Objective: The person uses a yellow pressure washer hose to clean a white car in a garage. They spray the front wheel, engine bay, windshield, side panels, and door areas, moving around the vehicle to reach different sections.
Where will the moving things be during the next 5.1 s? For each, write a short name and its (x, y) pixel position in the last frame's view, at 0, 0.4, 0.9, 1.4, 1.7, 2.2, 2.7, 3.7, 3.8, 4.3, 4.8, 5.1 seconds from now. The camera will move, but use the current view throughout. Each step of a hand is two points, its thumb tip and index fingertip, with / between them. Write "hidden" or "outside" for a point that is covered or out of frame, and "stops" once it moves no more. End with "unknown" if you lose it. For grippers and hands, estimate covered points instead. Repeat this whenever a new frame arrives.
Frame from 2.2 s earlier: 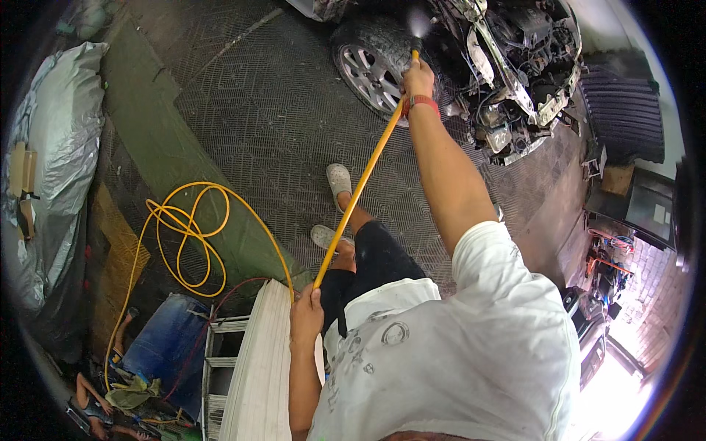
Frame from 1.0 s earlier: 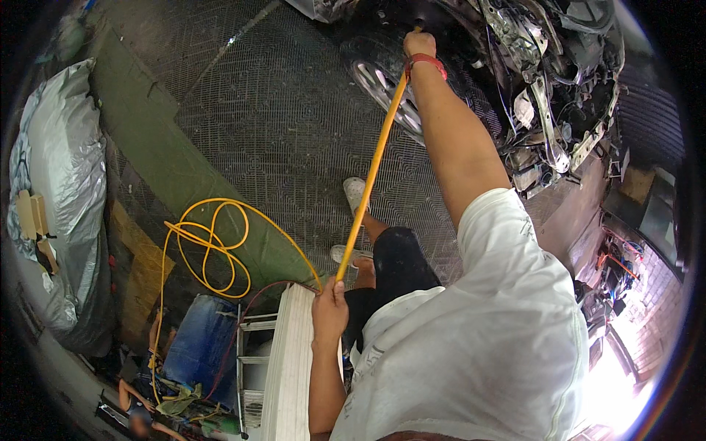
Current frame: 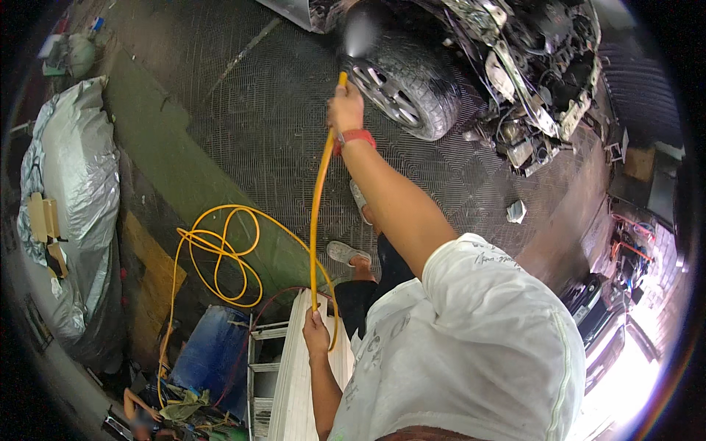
yellow hose with spray nozzle: (317, 196) (354, 260) (338, 268) (340, 279) (333, 286) (304, 268) (330, 272) (331, 271) (330, 275) (337, 266) (356, 272) (350, 280)
left hand: (316, 312)/(318, 308) (311, 336)/(312, 328) (315, 345)/(316, 338) (308, 344)/(308, 337) (298, 352)/(299, 345) (301, 350)/(303, 343) (305, 351)/(305, 344) (308, 352)/(309, 346) (307, 352)/(307, 346) (308, 341)/(309, 335) (307, 341)/(305, 333) (298, 345)/(293, 337)
right hand: (339, 87)/(340, 84) (431, 185)/(426, 177) (373, 162)/(366, 153) (417, 190)/(415, 180) (394, 204)/(386, 200) (329, 160)/(326, 150) (389, 180)/(386, 174) (357, 170)/(358, 161) (372, 178)/(373, 171) (380, 143)/(376, 136) (443, 182)/(436, 178) (430, 198)/(425, 194)

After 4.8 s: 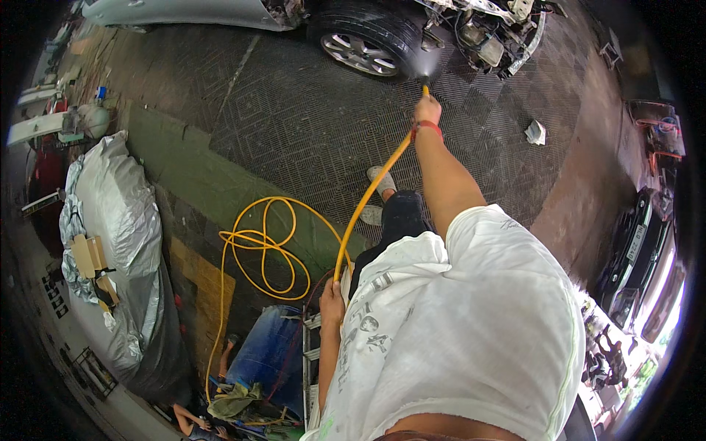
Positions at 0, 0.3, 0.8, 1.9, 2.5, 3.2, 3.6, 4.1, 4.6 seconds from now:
yellow hose with spray nozzle: (367, 195) (366, 208) (341, 185) (406, 137) (407, 111) (329, 79) (263, 67) (236, 60) (289, 15)
left hand: (335, 281)/(335, 277) (329, 293)/(325, 289) (330, 292)/(327, 288) (349, 237)/(344, 234) (358, 206)/(351, 207) (280, 207)/(282, 199) (224, 203)/(240, 196) (203, 204)/(214, 197) (208, 137)/(219, 134)
right hand: (424, 94)/(419, 96) (420, 115)/(418, 116) (332, 75)/(333, 78) (474, 53)/(465, 55) (491, 48)/(486, 49) outside outside outside unknown

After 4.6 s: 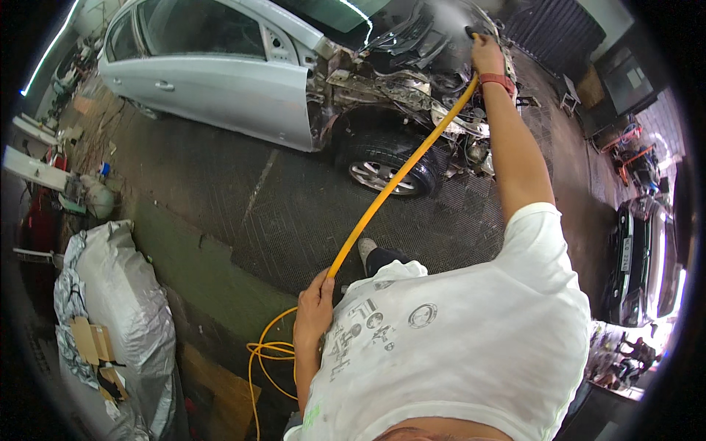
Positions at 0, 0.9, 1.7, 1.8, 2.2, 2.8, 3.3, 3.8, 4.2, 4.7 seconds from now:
yellow hose with spray nozzle: (398, 176) (340, 189) (400, 157) (383, 146) (268, 134) (350, 125) (277, 110) (212, 31) outside outside
left hand: (330, 277)/(326, 272) (306, 316)/(304, 315) (314, 284)/(312, 275) (309, 293)/(307, 284) (291, 315)/(291, 297) (303, 316)/(297, 295) (251, 314)/(247, 299) (209, 220)/(209, 216) (205, 138)/(205, 143) (184, 94)/(188, 100)
right hand: (474, 36)/(478, 36) (377, 75)/(385, 73) outside outside outside outside outside outside outside outside

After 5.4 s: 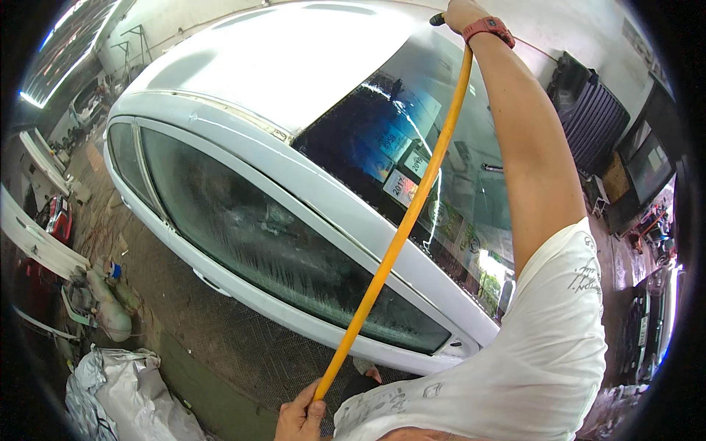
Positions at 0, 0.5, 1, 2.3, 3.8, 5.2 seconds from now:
yellow hose with spray nozzle: (415, 209) (419, 208) (509, 274) (558, 416) (572, 384) (587, 332)
left hand: (324, 400)/(320, 380) (327, 409)/(323, 381) (386, 434)/(375, 409) outside outside (527, 440)/(511, 439)
right hand: (441, 15)/(447, 18) (468, 6)/(476, 9) (560, 84)/(564, 83) (645, 145)/(635, 129) (634, 212)/(635, 204) (609, 200)/(609, 201)

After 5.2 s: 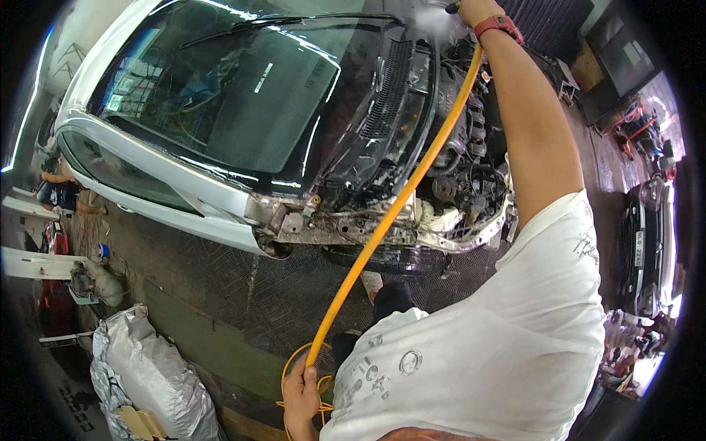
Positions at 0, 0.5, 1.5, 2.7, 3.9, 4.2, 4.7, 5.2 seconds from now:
yellow hose with spray nozzle: (406, 193) (415, 337) (445, 300) (406, 348) (349, 400) (325, 403) (247, 390) (174, 344)
left hand: (311, 364)/(308, 353) (320, 414)/(317, 406) (365, 405)/(361, 396) (353, 417)/(347, 412) (342, 435)/(342, 432) (333, 438)/(334, 435) outside/(295, 437) (239, 431)/(242, 427)
right hand: (458, 3)/(466, 7) (401, 135)/(394, 120) (489, 93)/(490, 87) (378, 220)/(375, 203) (348, 394)/(345, 376) (329, 397)/(325, 374) (263, 376)/(263, 321) (186, 220)/(193, 207)

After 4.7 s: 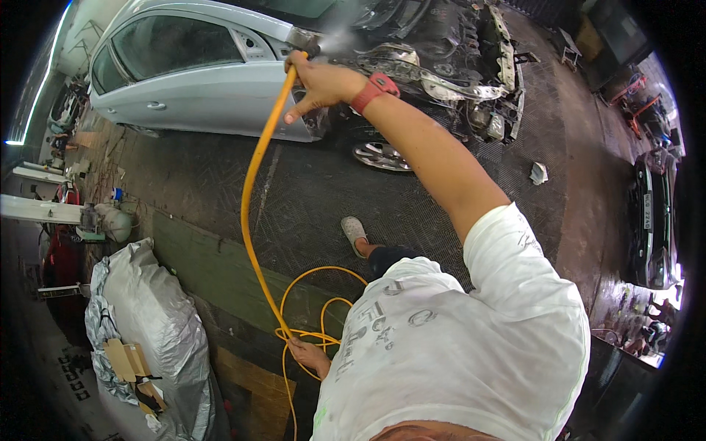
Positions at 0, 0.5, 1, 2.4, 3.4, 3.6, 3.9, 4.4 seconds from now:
yellow hose with spray nozzle: (246, 198) (189, 129) (218, 115) (252, 98) (230, 92) (222, 90) (181, 99) (171, 130)
left hand: (291, 339)/(290, 338) (221, 301)/(226, 304) (173, 229)/(177, 231) (162, 167)/(165, 166) (153, 154)/(158, 156) (149, 158)/(155, 160) (139, 173)/(144, 176) (140, 188)/(143, 191)
right hand: (279, 105)/(293, 67) (254, 10)/(259, 8) (332, 2)/(340, 1) (390, 21)/(393, 31) (395, 0)/(410, 10) (383, 2)/(399, 10) outside/(304, 4) (221, 86)/(230, 85)

